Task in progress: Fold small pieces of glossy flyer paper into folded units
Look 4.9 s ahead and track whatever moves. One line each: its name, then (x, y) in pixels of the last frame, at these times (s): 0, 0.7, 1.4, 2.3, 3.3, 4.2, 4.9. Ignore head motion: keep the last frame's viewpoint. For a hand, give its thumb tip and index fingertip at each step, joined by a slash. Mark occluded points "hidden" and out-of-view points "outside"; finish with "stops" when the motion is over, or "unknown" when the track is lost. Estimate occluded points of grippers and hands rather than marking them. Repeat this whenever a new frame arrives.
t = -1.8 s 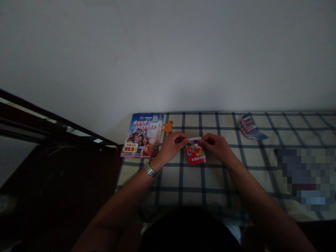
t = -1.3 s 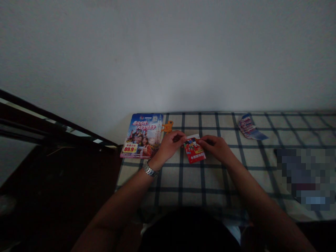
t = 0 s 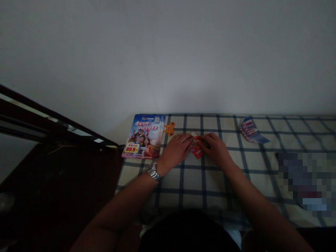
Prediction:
right hand: (200, 143)/(197, 138) (200, 141)/(197, 141) (198, 146)/(196, 142) (201, 151)/(197, 143) (201, 151)/(196, 145) (202, 151)/(198, 146) (205, 150)/(202, 146)

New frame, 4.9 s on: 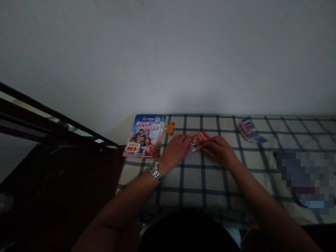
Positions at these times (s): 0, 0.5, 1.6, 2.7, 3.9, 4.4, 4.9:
red and white flyer paper piece: (198, 141) (196, 140) (193, 136) (197, 137) stops
left hand: (191, 144)/(192, 141) (189, 141)/(189, 141) (186, 143)/(192, 140) (194, 154)/(196, 149) (195, 157)/(197, 152) (196, 157)/(197, 152) (196, 157)/(200, 149)
right hand: (205, 149)/(202, 146) (202, 152)/(196, 144) (201, 153)/(197, 147) (209, 148)/(203, 147) (203, 139)/(203, 138) stops

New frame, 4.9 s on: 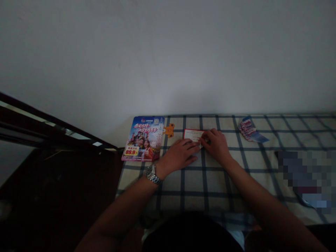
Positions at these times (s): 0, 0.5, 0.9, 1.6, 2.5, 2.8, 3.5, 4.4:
right hand: (202, 139)/(203, 138) (201, 139)/(203, 138) (203, 143)/(200, 140) (204, 152)/(198, 143) stops

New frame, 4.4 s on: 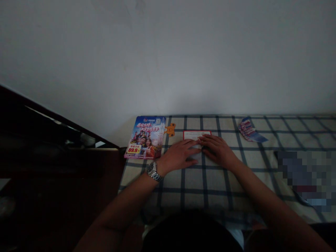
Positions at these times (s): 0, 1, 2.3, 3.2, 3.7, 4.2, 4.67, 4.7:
right hand: (205, 151)/(199, 143) (205, 150)/(199, 145) (203, 148)/(204, 149) (211, 138)/(212, 139) (213, 136)/(214, 137) (203, 147)/(203, 148) stops

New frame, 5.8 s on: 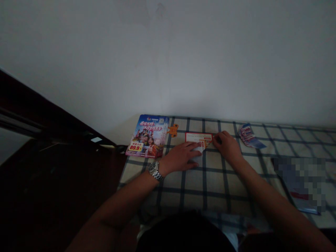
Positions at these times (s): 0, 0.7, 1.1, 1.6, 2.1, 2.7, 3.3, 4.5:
left hand: (198, 166)/(201, 155) (198, 165)/(201, 155) (198, 164)/(201, 155) (198, 162)/(201, 155) (193, 158)/(199, 153) (193, 153)/(197, 151) (198, 145)/(200, 139) (199, 145)/(198, 143)
right hand: (214, 139)/(215, 140) (208, 148)/(204, 145) (205, 151)/(200, 147) stops

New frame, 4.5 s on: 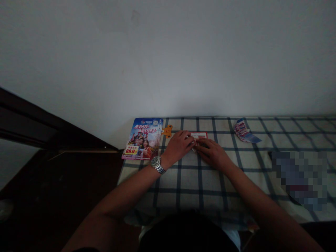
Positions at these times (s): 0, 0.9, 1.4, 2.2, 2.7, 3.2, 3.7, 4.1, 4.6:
left hand: (194, 144)/(193, 142) (191, 157)/(195, 148) stops

